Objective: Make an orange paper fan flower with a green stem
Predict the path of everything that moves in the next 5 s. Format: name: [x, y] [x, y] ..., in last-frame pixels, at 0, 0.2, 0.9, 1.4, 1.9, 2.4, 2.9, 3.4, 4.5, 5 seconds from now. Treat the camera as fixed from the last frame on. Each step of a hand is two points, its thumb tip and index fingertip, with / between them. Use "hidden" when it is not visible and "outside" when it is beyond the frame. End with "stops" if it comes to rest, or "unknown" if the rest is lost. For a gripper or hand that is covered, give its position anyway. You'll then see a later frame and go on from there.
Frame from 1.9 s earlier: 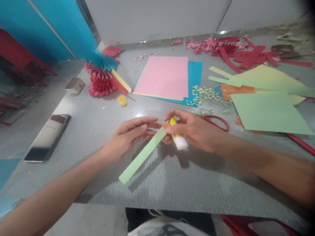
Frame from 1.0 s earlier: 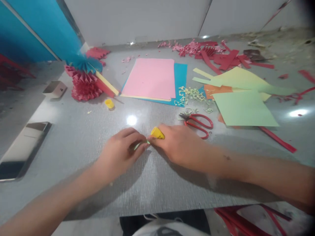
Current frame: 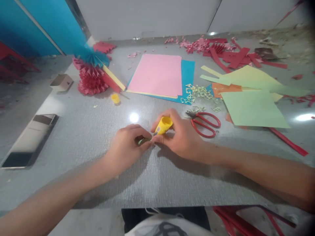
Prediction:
yellow glue stick: [163, 126] [162, 128] [164, 123] [161, 127] [161, 126] [157, 129] [158, 129] [163, 128] [161, 126] [163, 130]
left hand: [152, 140]/[151, 141] [151, 141]/[148, 142] [148, 142]/[148, 142] [147, 141]/[144, 142] [149, 141]/[148, 142] [148, 141]/[146, 144] [147, 143]/[146, 143] stops
right hand: [151, 138]/[156, 122] [154, 138]/[155, 127] [154, 132]/[154, 117] [154, 137]/[152, 126] [152, 137]/[153, 124] [146, 141]/[148, 129] [152, 138]/[151, 129] [156, 138]/[156, 128] [151, 135]/[153, 124] [153, 140]/[153, 128]

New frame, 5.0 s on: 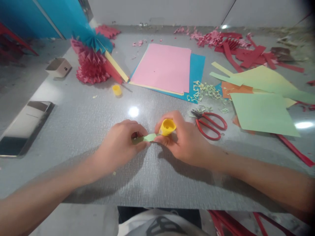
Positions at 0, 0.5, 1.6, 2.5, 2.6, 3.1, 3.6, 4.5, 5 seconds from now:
orange paper fan flower with green stem: [150, 138] [146, 138] [145, 139] [156, 138] [158, 136] [163, 126] [164, 111] [171, 111] [164, 115]
yellow glue stick: [167, 128] [160, 130] [161, 128] [215, 93] [202, 93] [198, 87] [186, 93] stops
left hand: [147, 140]/[146, 141] [148, 140]/[145, 143] [148, 140]/[146, 142] [148, 140]/[148, 138] [148, 137]/[149, 136] [150, 131]/[150, 130] [145, 122]/[144, 120] [148, 126]/[145, 123] [153, 137]/[149, 133]
right hand: [155, 138]/[157, 126] [148, 140]/[149, 126] [147, 140]/[150, 123] [195, 94]/[215, 89] [194, 93]/[212, 91] [197, 87]/[191, 79] [177, 104]/[183, 94] [191, 106]/[201, 85] [179, 118]/[173, 112]

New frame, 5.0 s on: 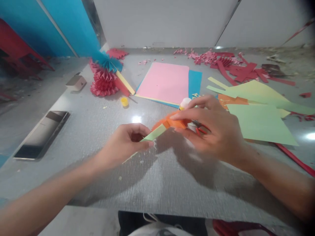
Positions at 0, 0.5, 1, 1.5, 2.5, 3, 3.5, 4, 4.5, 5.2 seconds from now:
orange paper fan flower with green stem: [166, 124] [161, 113] [155, 119] [152, 117] [152, 118] [156, 120] [156, 121] [156, 123] [157, 124] [157, 126]
left hand: [157, 143]/[153, 140] [154, 133]/[143, 128] [158, 146]/[155, 129] [156, 139]/[150, 123] [157, 142]/[150, 126] [157, 143]/[150, 121] [160, 143]/[151, 120] [162, 141]/[151, 121] [161, 141]/[155, 127] [158, 142]/[152, 124]
right hand: [179, 127]/[174, 121] [181, 130]/[168, 135] [177, 141]/[166, 145] [177, 148]/[168, 151] [173, 116]/[177, 107] [164, 133]/[164, 115] [159, 136]/[161, 118] [158, 139]/[161, 117] [158, 140]/[162, 118] [159, 143]/[161, 120]

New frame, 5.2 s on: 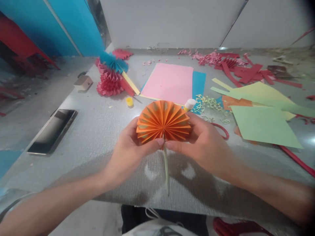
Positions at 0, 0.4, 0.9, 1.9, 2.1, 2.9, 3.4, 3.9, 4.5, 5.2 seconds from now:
orange paper fan flower with green stem: [163, 125] [163, 126] [161, 122] [154, 126] [155, 136] [160, 150] stops
left hand: [164, 141]/[157, 123] [166, 141]/[158, 121] [164, 136]/[158, 123] [157, 129]/[148, 120] [138, 116]/[129, 103] [160, 151]/[163, 154] [156, 147]/[156, 153] [156, 148]/[158, 152] [157, 148]/[157, 154] [156, 148]/[155, 154]
right hand: [164, 141]/[167, 120] [160, 145]/[167, 123] [161, 143]/[173, 112] [173, 137]/[171, 142] [181, 139]/[176, 145] [176, 149]/[171, 154] [172, 153]/[170, 158] [171, 152]/[172, 158] [171, 150]/[172, 156] [168, 149]/[169, 155]

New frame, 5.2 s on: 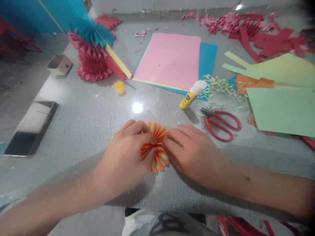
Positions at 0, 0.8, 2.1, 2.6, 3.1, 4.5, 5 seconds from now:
orange paper fan flower with green stem: [157, 146] [154, 147] [156, 131] [174, 131] [177, 137] [174, 137] [180, 144]
left hand: [152, 145]/[152, 152] [152, 142]/[152, 149] [159, 119]/[157, 125] [178, 131]/[173, 126] [180, 137]/[179, 133] [180, 138]/[171, 139] [182, 142]/[175, 146]

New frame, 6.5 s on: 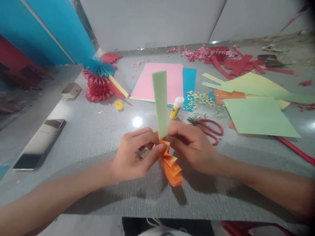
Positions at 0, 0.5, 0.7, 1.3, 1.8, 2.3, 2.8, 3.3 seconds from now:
orange paper fan flower with green stem: [168, 152] [168, 148] [167, 147] [165, 143] [163, 142] [160, 142] [161, 142] [162, 144]
left hand: [164, 144]/[160, 151] [162, 141]/[162, 142] [155, 136]/[158, 138] [160, 139]/[156, 145] [157, 139]/[156, 146] [155, 138]/[154, 145] [154, 138]/[157, 144] [155, 142]/[156, 148]
right hand: [165, 138]/[166, 145] [167, 136]/[166, 139] [167, 133]/[166, 136] [166, 136]/[165, 141] [166, 137]/[162, 139] [166, 138]/[162, 140] [169, 138]/[165, 141] [166, 141]/[163, 142]

